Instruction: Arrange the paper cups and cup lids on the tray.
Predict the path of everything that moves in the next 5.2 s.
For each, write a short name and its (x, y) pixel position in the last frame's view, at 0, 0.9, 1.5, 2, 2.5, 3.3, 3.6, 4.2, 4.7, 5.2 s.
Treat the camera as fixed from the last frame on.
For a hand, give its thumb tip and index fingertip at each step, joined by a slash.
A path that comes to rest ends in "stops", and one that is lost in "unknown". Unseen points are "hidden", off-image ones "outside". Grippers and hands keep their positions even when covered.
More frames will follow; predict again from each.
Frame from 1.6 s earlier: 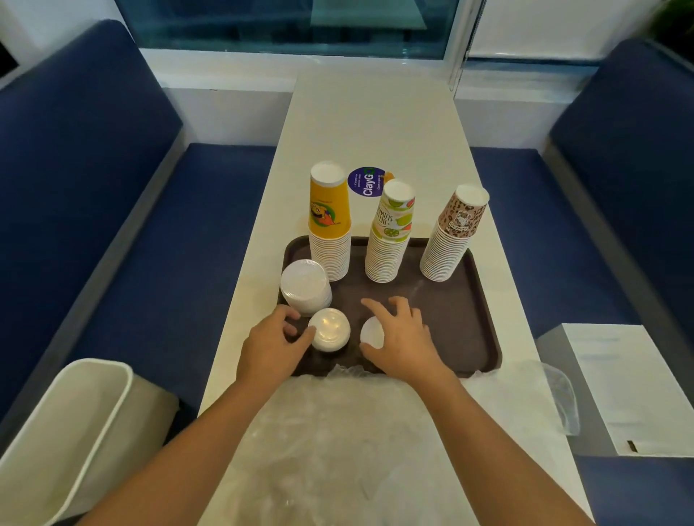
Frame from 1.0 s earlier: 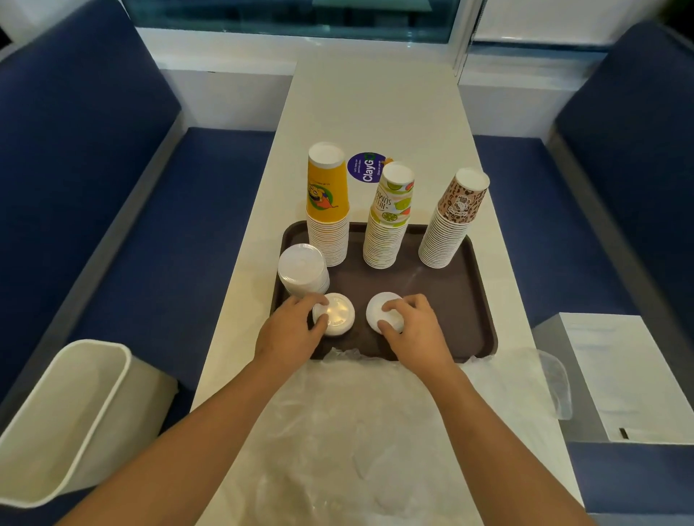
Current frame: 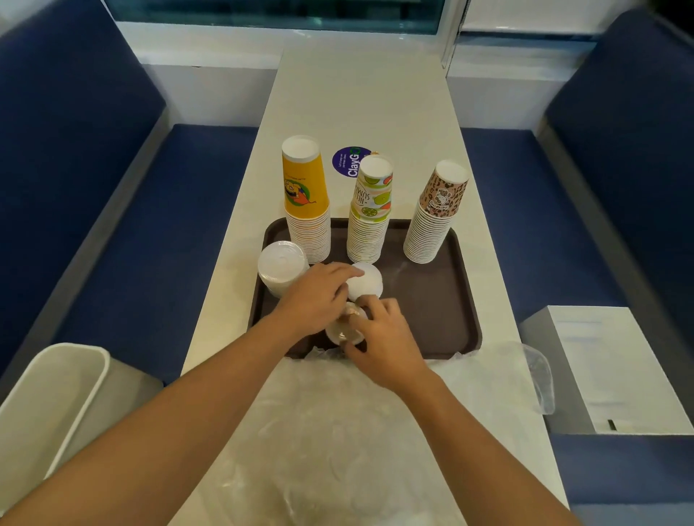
tall stack of large white lids: (282, 267) (282, 267) (282, 267) (282, 267) (282, 267) (282, 267) (284, 269) (293, 279) (304, 286) (306, 289)
short stack of small white lids: (346, 325) (423, 305) (430, 291) stops
low stack of white lids: (363, 282) (366, 286) (369, 288) (375, 291) stops
left hand: (345, 282)/(360, 268) (358, 296)/(371, 282) (355, 294)/(367, 283) (367, 300)/(377, 288) (339, 282)/(347, 272) (255, 251)/(244, 237) (267, 252)/(260, 239) (282, 267)/(275, 255) (293, 275)/(286, 261) (282, 272)/(268, 253)
right hand: (345, 341)/(344, 317) (416, 324)/(424, 303) (422, 314)/(436, 286) (427, 312)/(436, 290) (453, 300)/(460, 283) (304, 263)/(323, 248) (293, 261)/(310, 260) (306, 274)/(315, 271) (316, 281)/(325, 282) (337, 291)/(340, 269)

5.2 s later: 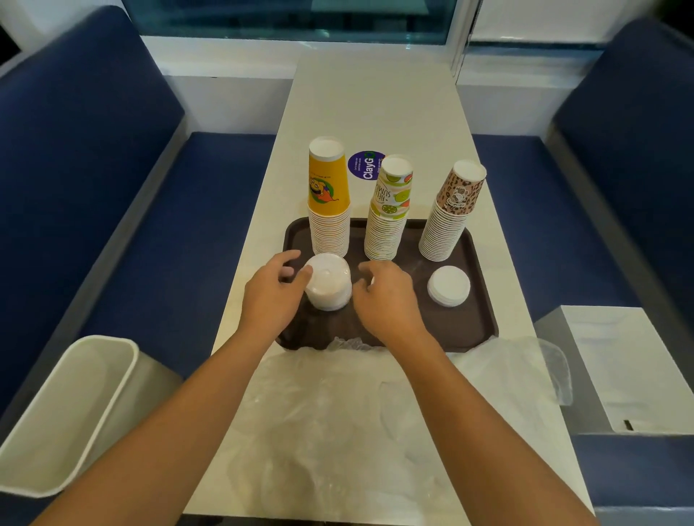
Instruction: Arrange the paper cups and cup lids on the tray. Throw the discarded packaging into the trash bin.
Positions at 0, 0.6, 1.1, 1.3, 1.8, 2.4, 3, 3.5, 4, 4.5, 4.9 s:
bunch of clear plastic wrappers: (363, 390) (363, 390) (422, 384) (433, 365) (405, 369) (404, 370) (408, 347) (365, 366) (214, 363) (2, 383) (85, 413)
left hand: (308, 265)/(293, 248) (312, 372)/(311, 346) (465, 464)/(438, 352) (446, 393)/(446, 379) (388, 459)/(365, 365) (388, 402)/(405, 384) (438, 423)/(410, 339) (379, 372)/(362, 337) (202, 385)/(191, 312) outside (57, 435)/(57, 411)
right hand: (360, 283)/(362, 263) (389, 430)/(383, 373) (451, 377)/(437, 358) (443, 394)/(448, 357) (469, 388)/(455, 370) (385, 453)/(402, 371) (425, 376)/(418, 362) (393, 456)/(439, 327) (216, 383)/(215, 331) (2, 403)/outside (78, 401)/(67, 387)

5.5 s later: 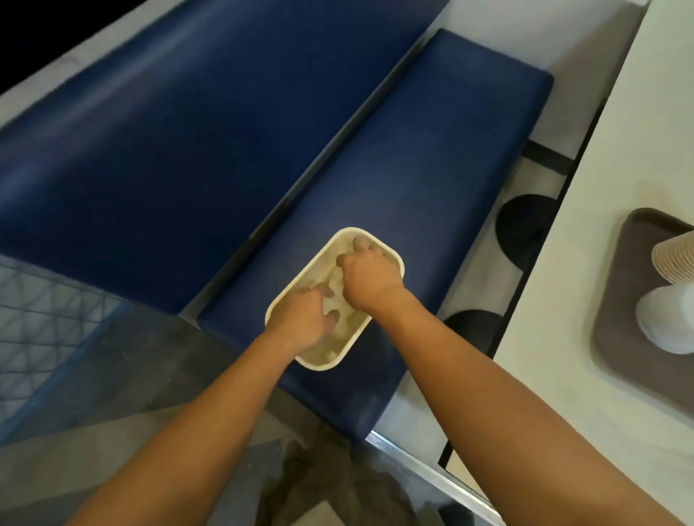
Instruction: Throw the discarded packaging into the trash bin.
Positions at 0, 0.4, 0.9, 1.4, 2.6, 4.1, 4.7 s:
clear plastic sleeve: hidden hidden (550, 405) (550, 405) (637, 358) (589, 287) (333, 274)
left hand: (338, 309)/(330, 290) (452, 360)/(429, 312) outside outside outside outside (331, 283)/(341, 274)
right hand: (357, 279)/(343, 264) (510, 353)/(500, 297) outside outside outside outside (381, 292)/(376, 287)

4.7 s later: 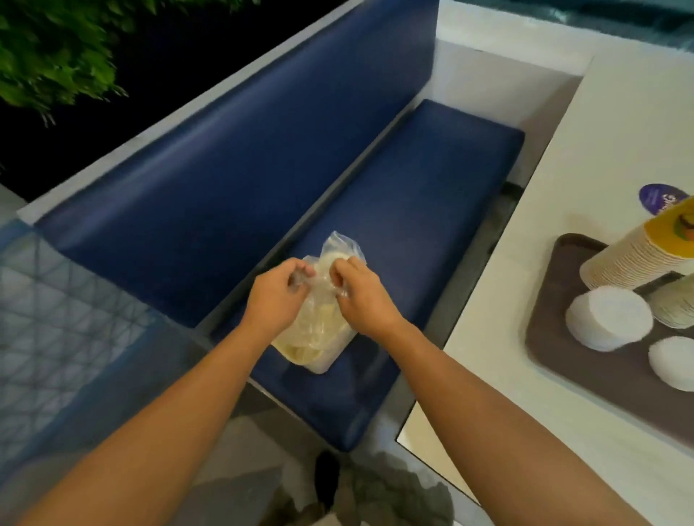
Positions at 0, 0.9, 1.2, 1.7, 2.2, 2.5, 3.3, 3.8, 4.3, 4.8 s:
clear plastic sleeve: (323, 293) (328, 320) hidden hidden hidden hidden hidden hidden hidden hidden
bunch of clear plastic bags: (543, 473) (543, 473) (543, 473) (543, 473) (543, 473) (585, 482) (554, 444) (618, 482) (525, 430) (567, 465)
left hand: (307, 286)/(314, 278) (318, 309)/(319, 293) (383, 317)/(378, 284) (597, 494)/(598, 424) (612, 494)/(608, 470) (661, 498)/(660, 497) (640, 442)/(633, 416) outside (629, 454)/(619, 412) outside/(677, 444)
right hand: (345, 293)/(338, 288) (327, 297)/(330, 297) (404, 313)/(406, 281) (631, 519)/(647, 469) outside/(657, 486) outside outside/(691, 514) outside outside/(680, 499) outside

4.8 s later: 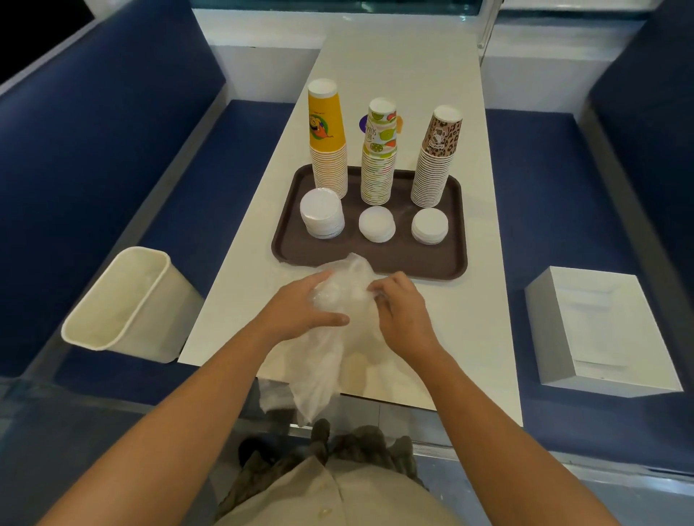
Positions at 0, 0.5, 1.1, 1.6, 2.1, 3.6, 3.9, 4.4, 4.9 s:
bunch of clear plastic bags: (331, 325) (350, 310) (363, 289) (329, 283) (268, 270) (144, 309) (162, 311) (167, 311) (174, 311)
left hand: (352, 317)/(337, 268) (357, 275)/(355, 270) (373, 283)/(365, 254) (337, 270)/(330, 259) (217, 247)/(210, 224) (73, 300)/(55, 278) (95, 316)/(95, 306) (109, 316)/(110, 301) (112, 306)/(111, 287)
right hand: (383, 298)/(369, 292) (345, 320)/(359, 269) (377, 283)/(377, 255) (324, 294)/(316, 249) (236, 263)/(240, 228) (116, 282)/(86, 273) (126, 285)/(103, 275) (131, 290)/(121, 279) (130, 283)/(133, 283)

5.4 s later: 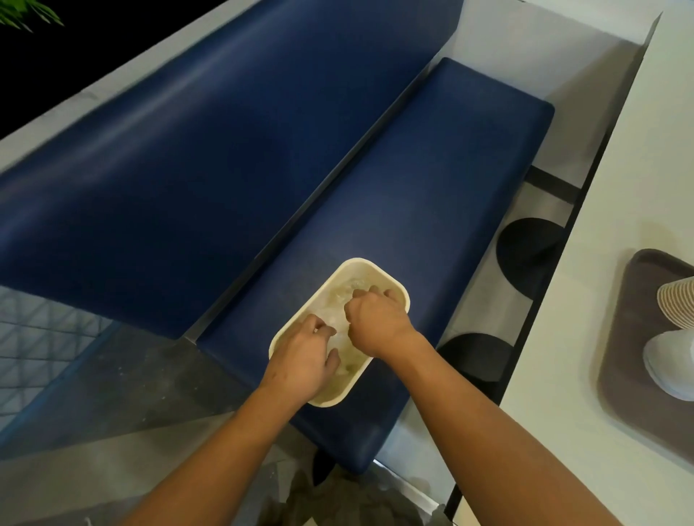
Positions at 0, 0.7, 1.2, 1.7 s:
left hand: (335, 345)/(332, 326) (333, 346)/(331, 335) (338, 352)/(327, 298) (346, 356)/(335, 315)
right hand: (362, 322)/(358, 325) (358, 341)/(361, 344) (356, 339)/(342, 313) (349, 345)/(345, 336)

